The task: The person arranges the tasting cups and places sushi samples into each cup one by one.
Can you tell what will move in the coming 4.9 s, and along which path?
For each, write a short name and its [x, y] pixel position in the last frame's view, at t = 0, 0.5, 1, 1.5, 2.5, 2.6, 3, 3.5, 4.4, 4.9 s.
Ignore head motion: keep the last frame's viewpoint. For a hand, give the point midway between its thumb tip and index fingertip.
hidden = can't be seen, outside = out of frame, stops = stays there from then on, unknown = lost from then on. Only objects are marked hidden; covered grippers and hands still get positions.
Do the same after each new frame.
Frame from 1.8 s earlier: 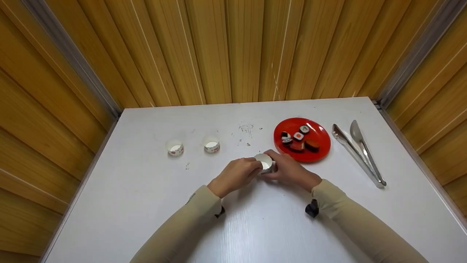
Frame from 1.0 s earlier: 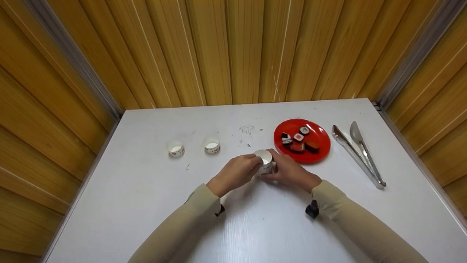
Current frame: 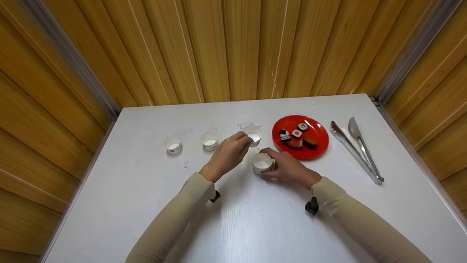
left hand: [255, 147] [250, 141] [249, 139] [249, 140] [250, 142] [250, 142] [250, 143] [251, 143] [257, 141] [262, 146]

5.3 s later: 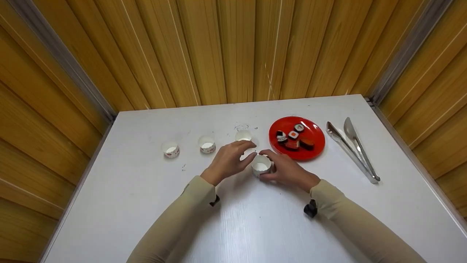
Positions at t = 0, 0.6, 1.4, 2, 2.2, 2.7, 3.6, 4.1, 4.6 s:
left hand: [260, 153] [261, 160] [265, 169] [265, 175] [264, 175] [263, 175] [263, 175] [262, 174] [262, 170]

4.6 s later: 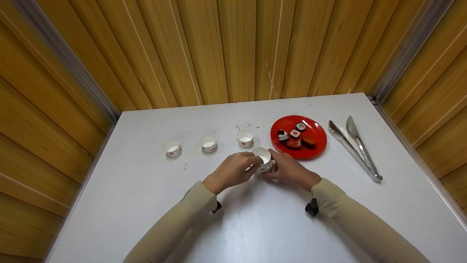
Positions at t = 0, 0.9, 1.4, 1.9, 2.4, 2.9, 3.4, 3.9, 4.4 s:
white patterned paper cup: [261, 157] [238, 150] [213, 152] [191, 157] [176, 164] [169, 169] [170, 173] stops
left hand: [263, 168] [241, 161] [215, 162] [194, 167] [179, 174] [173, 179] [173, 183] stops

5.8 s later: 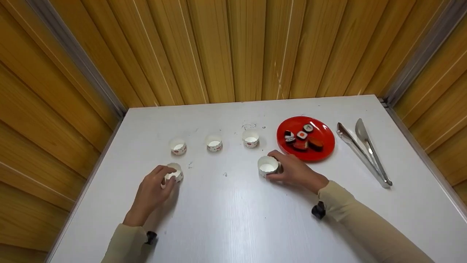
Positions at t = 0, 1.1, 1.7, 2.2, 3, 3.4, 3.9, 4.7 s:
left hand: [178, 177] [186, 177] [194, 175] [205, 172] [232, 168] [242, 168] [256, 169] [268, 172]

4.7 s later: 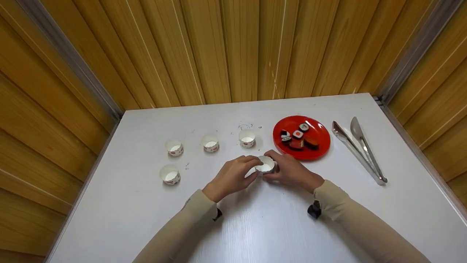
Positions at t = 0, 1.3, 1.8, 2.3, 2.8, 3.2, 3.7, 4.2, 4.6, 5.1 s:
white patterned paper cup: [265, 164] [266, 164] [266, 164] [266, 164] [265, 164] [265, 164] [263, 160] [256, 158] [248, 157] [238, 157]
left hand: [264, 171] [267, 176] [265, 174] [265, 173] [266, 174] [265, 174] [264, 170] [257, 166] [250, 165] [240, 165]

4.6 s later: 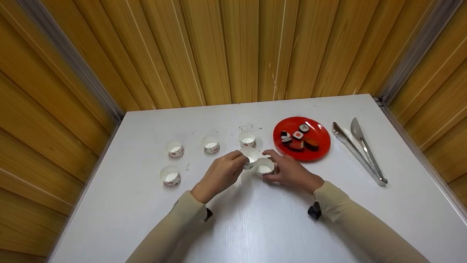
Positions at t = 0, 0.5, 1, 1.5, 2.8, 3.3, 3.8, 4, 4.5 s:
white patterned paper cup: [248, 158] [238, 158] [227, 159] [214, 162] [207, 169] stops
white patterned paper cup: [264, 168] [264, 168] [264, 168] [264, 167] [264, 168] [261, 167] [254, 165] [252, 163] [250, 162]
left hand: [250, 166] [240, 166] [228, 168] [216, 171] [208, 179] stops
right hand: [266, 169] [267, 169] [266, 169] [266, 170] [266, 169] [264, 168] [256, 167] stops

